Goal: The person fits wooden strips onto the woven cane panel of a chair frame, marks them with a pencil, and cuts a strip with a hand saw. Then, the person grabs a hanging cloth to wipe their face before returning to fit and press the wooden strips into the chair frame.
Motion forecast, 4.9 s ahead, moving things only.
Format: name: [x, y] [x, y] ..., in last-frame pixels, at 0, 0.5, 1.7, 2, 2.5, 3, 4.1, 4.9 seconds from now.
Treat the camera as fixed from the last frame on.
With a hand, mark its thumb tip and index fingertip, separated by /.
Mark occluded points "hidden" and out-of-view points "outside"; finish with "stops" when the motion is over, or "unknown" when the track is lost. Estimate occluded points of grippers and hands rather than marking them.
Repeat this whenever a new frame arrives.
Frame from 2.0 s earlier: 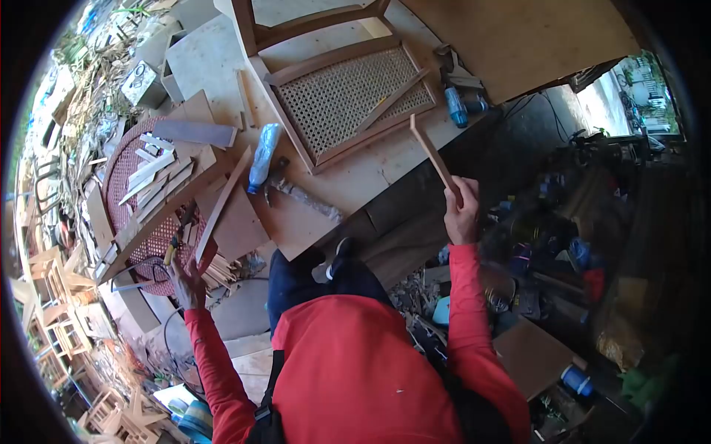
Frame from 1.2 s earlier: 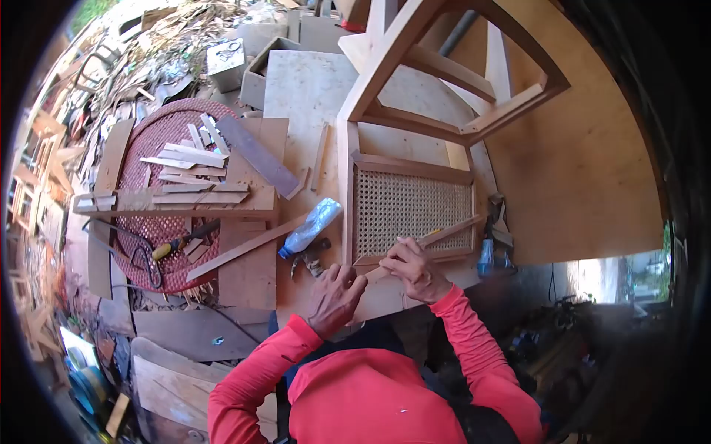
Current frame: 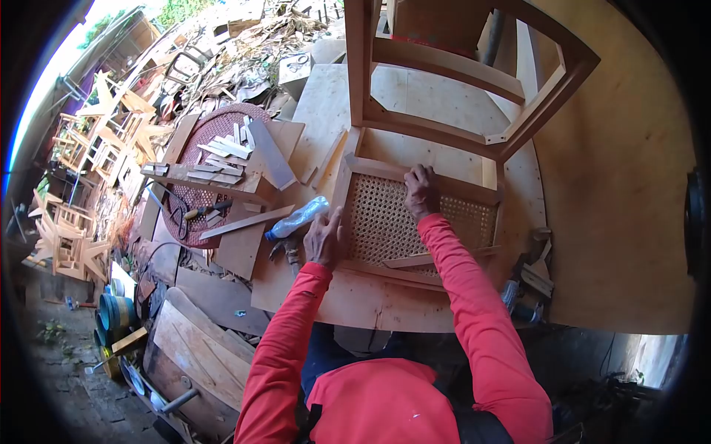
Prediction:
right hand: [410, 184]/[408, 181] [348, 271]/[350, 260] [352, 268]/[351, 262] [352, 269]/[351, 261] [352, 269]/[351, 261] [349, 269]/[350, 264] [390, 180]/[391, 172] [390, 182]/[390, 173]

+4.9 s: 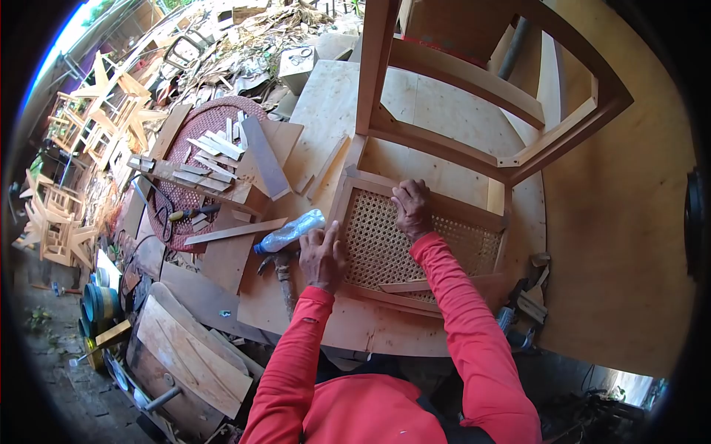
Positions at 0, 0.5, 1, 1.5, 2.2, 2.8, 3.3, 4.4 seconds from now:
thin wooden strip: [429, 285] [429, 285] [429, 285] [432, 286] [439, 255] [439, 255] [433, 249] [405, 228]
long pointed wooden strip: [237, 231] [237, 231] [237, 231] [237, 231] [237, 231] [236, 232] [220, 268] [388, 320]
yellow pencil: [424, 279] [424, 279] [424, 279] [424, 279] [423, 299] hidden hidden hidden
left hand: [337, 245]/[336, 221] [338, 245]/[337, 216] [363, 272]/[361, 252] [385, 315]/[390, 303] [301, 334]/[299, 324] [222, 249]/[221, 232] [210, 292]/[207, 285] [403, 342]/[418, 331]
right hand: [393, 200]/[394, 192] [402, 212]/[400, 191] [491, 292]/[499, 281] [478, 289]/[476, 277] [436, 305]/[437, 291] [440, 298]/[434, 290] [456, 261]/[455, 249] [434, 349]/[430, 346]

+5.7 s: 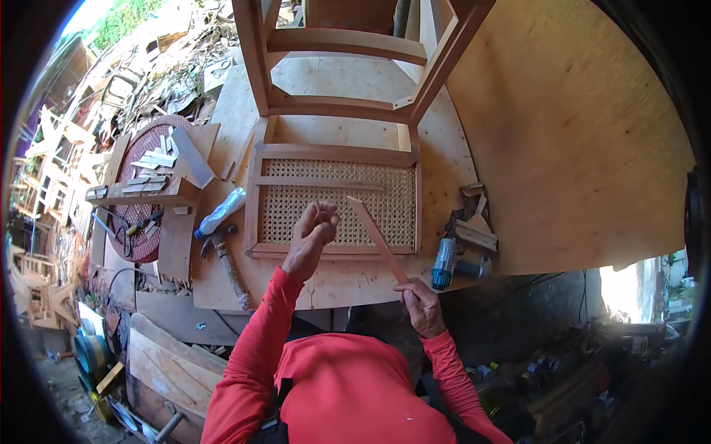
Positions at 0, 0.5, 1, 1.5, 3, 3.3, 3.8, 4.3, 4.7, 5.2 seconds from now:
long pointed wooden strip: [379, 242] [404, 253] [447, 253] [410, 274] [426, 217] [425, 206] stops
yellow pencil: hidden [296, 246] [329, 245] [368, 243] hidden hidden hidden hidden hidden hidden
left hand: [329, 227]/[336, 208] [320, 239]/[325, 234] [357, 279]/[357, 280] [397, 254]/[401, 241] [379, 162]/[384, 155] stops
right hand: [406, 291]/[398, 289] [443, 289]/[444, 286] [425, 264]/[414, 254] [413, 300]/[417, 283] [421, 276]/[433, 253] [420, 263]/[432, 241] [414, 266]/[428, 243] [412, 267]/[426, 244] [412, 263]/[426, 241] [411, 257]/[422, 252]

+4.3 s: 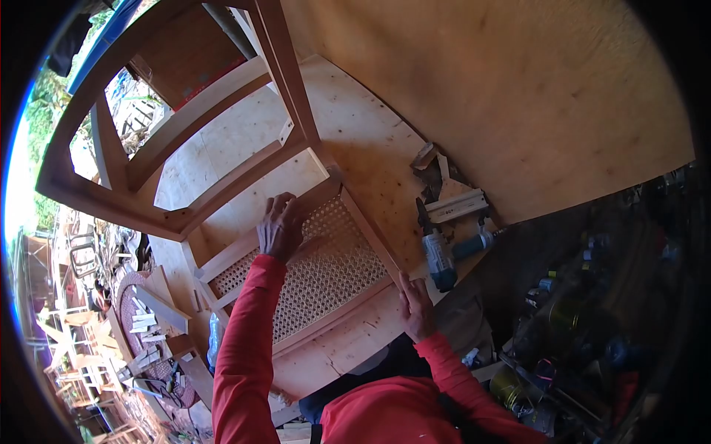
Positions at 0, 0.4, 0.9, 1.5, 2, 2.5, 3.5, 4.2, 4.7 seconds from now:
left hand: [302, 215]/[301, 206] [303, 216]/[299, 205] [304, 215]/[303, 207] [303, 215]/[303, 206] [305, 213]/[303, 204] [367, 293]/[369, 280] [370, 299]/[371, 290] [370, 300]/[369, 291] [376, 298]/[371, 284]
right hand: [405, 295]/[404, 269] [404, 289]/[402, 265] [399, 285]/[406, 275] [404, 293]/[408, 282] [405, 292]/[407, 283] [404, 289]/[408, 283] stops

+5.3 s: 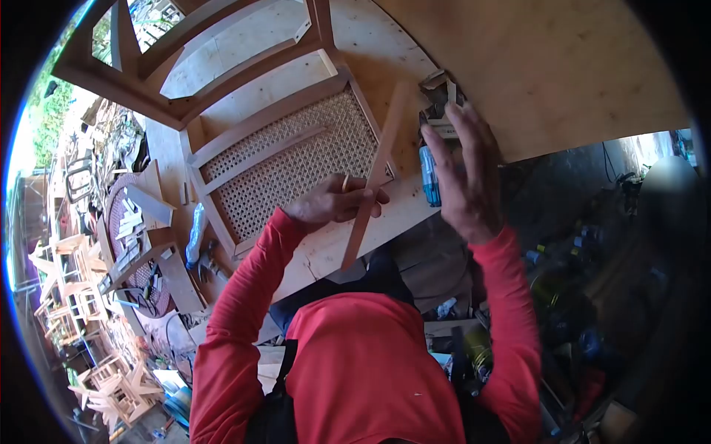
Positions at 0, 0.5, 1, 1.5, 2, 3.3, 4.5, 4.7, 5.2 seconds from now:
long pointed wooden strip: [375, 178] [390, 191] [382, 145] [373, 138] [373, 135] [373, 132] [370, 136] [371, 134] [402, 141]
left hand: [374, 192]/[383, 200] [306, 107]/[301, 87] [293, 110]/[296, 94] [296, 109]/[295, 94] [297, 109]/[294, 94] [299, 109]/[296, 95] [298, 106]/[296, 89] [299, 103]/[296, 90] [296, 109]/[293, 93]
right hand: [445, 165]/[429, 127] [440, 222]/[440, 206] [403, 201]/[409, 180] [393, 191]/[398, 172] [392, 187]/[397, 169] [392, 185]/[398, 163] [390, 188]/[396, 164] [391, 186]/[396, 163] [411, 202]/[414, 191]

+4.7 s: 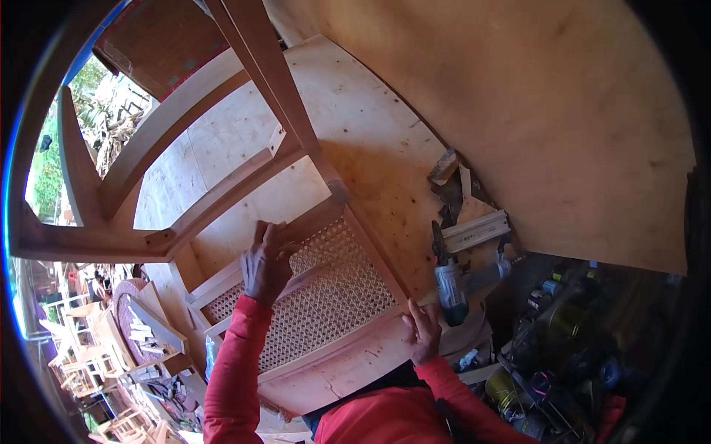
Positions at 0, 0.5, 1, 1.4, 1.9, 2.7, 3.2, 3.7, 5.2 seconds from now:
long pointed wooden strip: [380, 261] [417, 279] [474, 303] [451, 322] [409, 380] [413, 302] [393, 283] [386, 278] [381, 278]
left hand: [292, 245]/[286, 229] [291, 248]/[283, 232] [322, 300]/[314, 281] [374, 367]/[377, 358] [329, 377]/[333, 382] [288, 251]/[279, 241] [286, 252]/[280, 237] [289, 250]/[281, 239] [331, 300]/[321, 284]
right hand: [407, 317]/[412, 298] [429, 344]/[433, 330] [432, 343]/[427, 328] [421, 362]/[422, 347] [485, 375]/[481, 365] [444, 359]/[451, 341] [425, 335]/[430, 321] [412, 333]/[418, 319] [407, 331]/[417, 318]

